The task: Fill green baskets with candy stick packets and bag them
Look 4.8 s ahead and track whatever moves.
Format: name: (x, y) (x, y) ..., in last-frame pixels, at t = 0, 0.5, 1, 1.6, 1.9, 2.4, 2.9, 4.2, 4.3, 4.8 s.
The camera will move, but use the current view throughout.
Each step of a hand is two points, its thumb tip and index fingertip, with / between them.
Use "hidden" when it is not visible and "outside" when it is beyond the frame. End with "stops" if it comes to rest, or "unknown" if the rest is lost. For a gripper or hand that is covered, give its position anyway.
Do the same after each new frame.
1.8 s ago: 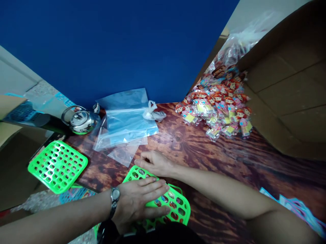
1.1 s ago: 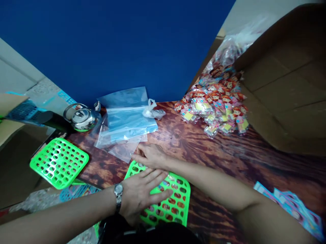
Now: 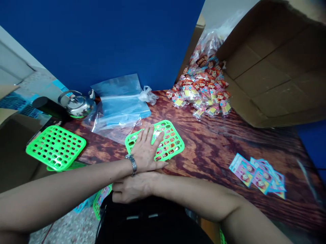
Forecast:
green lidded basket filled with candy packets: (155, 143) (155, 144) (154, 146) (152, 146) (161, 145) (164, 149) stops
clear plastic bag: (120, 128) (120, 128) (120, 128) (120, 128) (120, 128) (117, 127) (118, 117) (117, 119) (120, 118) (120, 108)
left hand: (167, 164)/(164, 133) (166, 163)/(165, 132) (159, 148)/(161, 133) (150, 166)/(154, 146) (162, 190)/(170, 173) (124, 141)/(125, 137) (110, 115)/(109, 125) (122, 121)/(120, 127) (116, 115)/(117, 120) (102, 98)/(106, 98)
right hand: (121, 194)/(121, 195) (122, 204)/(127, 202) (173, 144)/(170, 133) (172, 141)/(173, 124) (176, 120)/(175, 116) (164, 112)/(162, 109) (127, 119)/(119, 98) (137, 109)/(136, 108) (146, 106)/(136, 104) (151, 118)/(130, 110)

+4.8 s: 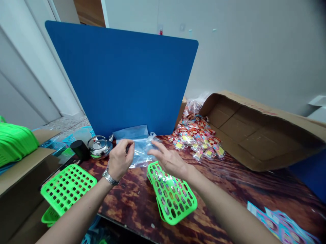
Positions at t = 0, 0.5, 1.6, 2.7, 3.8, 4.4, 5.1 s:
green lidded basket filled with candy packets: (172, 191) (172, 191) (172, 191) (172, 191) (172, 191) (169, 209) (168, 210)
clear plastic bag: (140, 150) (139, 150) (143, 148) (158, 120) (154, 150) (162, 158) (165, 160)
left hand: (133, 144)/(134, 144) (131, 136)/(130, 138) (140, 160)/(153, 155) (140, 152)/(142, 139) (148, 174)/(145, 164) (151, 177)/(147, 168) (153, 188)/(151, 174)
right hand: (161, 159)/(146, 152) (160, 162)/(140, 158) (165, 145)/(160, 136) (177, 146)/(169, 135) unknown

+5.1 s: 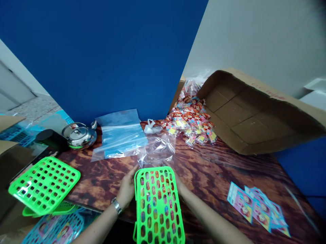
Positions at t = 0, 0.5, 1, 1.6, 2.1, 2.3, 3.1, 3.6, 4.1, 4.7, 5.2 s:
green lidded basket filled with candy packets: (158, 205) (156, 203) (152, 200) stops
clear plastic bag: (157, 150) (155, 153) (151, 150) (152, 148) stops
left hand: (143, 179)/(141, 164) (135, 181)/(139, 168) (129, 176)/(131, 173) (130, 165)/(130, 166) (135, 166)/(134, 162) (136, 168)/(134, 164) (139, 162)/(137, 165) (156, 158)/(149, 157) (153, 156)/(150, 152) (133, 162)/(129, 165) (129, 172)/(132, 171)
right hand: (161, 165)/(164, 174) (166, 181)/(160, 171) (166, 171)/(162, 169) (161, 161)/(161, 166) (159, 159)/(161, 162) (158, 157)/(160, 160) (160, 158)/(157, 158) (158, 156)/(157, 158) (157, 156)/(156, 158) (158, 158)/(156, 160) (162, 162)/(161, 165)

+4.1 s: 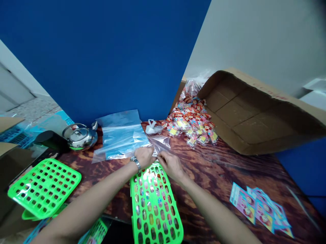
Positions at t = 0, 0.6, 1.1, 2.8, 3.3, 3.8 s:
green lidded basket filled with candy packets: (155, 203) (155, 203) (155, 203) (158, 210) (155, 214) (153, 204)
clear plastic bag: (154, 148) (152, 148) (152, 148) (156, 161) (151, 186) (152, 186)
left hand: (155, 157)/(151, 153) (134, 163)/(130, 166) (131, 173)/(134, 172) (134, 189)/(138, 180) unknown
right hand: (159, 157)/(158, 159) (160, 159)/(158, 161) (163, 163)/(162, 166) (177, 185)/(160, 184) (168, 217)/(160, 197) (168, 219)/(170, 194)

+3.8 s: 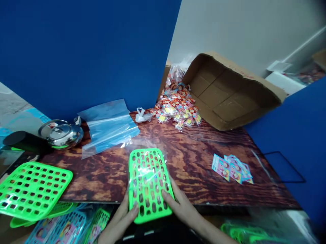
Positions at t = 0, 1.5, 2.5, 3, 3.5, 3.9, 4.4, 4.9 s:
green lidded basket filled with candy packets: (150, 184) (152, 170) (150, 169) (139, 163) (143, 165) (145, 160) (153, 158) (152, 159)
clear plastic bag: (148, 169) (149, 156) (149, 156) (140, 156) (144, 156) (145, 152) (152, 151) (151, 153)
left hand: (136, 202)/(135, 184) (144, 190)/(134, 168) (145, 189)/(134, 167) (126, 179)/(129, 168) (128, 179)/(132, 169) (132, 175)/(129, 163) (135, 179)/(134, 171) (133, 174)/(133, 165)
right hand: (164, 193)/(165, 174) (143, 175)/(144, 176) (153, 180)/(149, 177) (160, 177)/(156, 165) (167, 168)/(161, 164) (173, 178)/(174, 154) (168, 171)/(166, 157) (168, 173)/(165, 159)

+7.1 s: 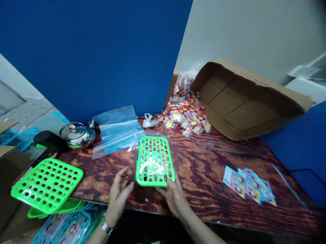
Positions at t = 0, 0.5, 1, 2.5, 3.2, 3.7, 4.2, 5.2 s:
green lidded basket filled with candy packets: (154, 161) (153, 165) (155, 166) (159, 164) (159, 164) (159, 164) (159, 164) (162, 156)
clear plastic bag: (153, 157) (152, 162) (155, 163) (158, 167) (158, 165) (159, 164) (159, 165) (161, 158)
left hand: (131, 179)/(129, 167) (142, 177)/(138, 163) (147, 181)/(138, 167) (137, 192)/(138, 176) (143, 194)/(158, 185) (145, 194)/(158, 185) (142, 196)/(157, 187) (148, 180)/(153, 171)
right hand: (169, 177)/(169, 164) (164, 187)/(165, 168) (170, 183)/(173, 180) (182, 167)/(175, 162) (161, 134)/(163, 134) (151, 132)/(151, 129) (145, 123)/(145, 122) (176, 177)/(170, 170)

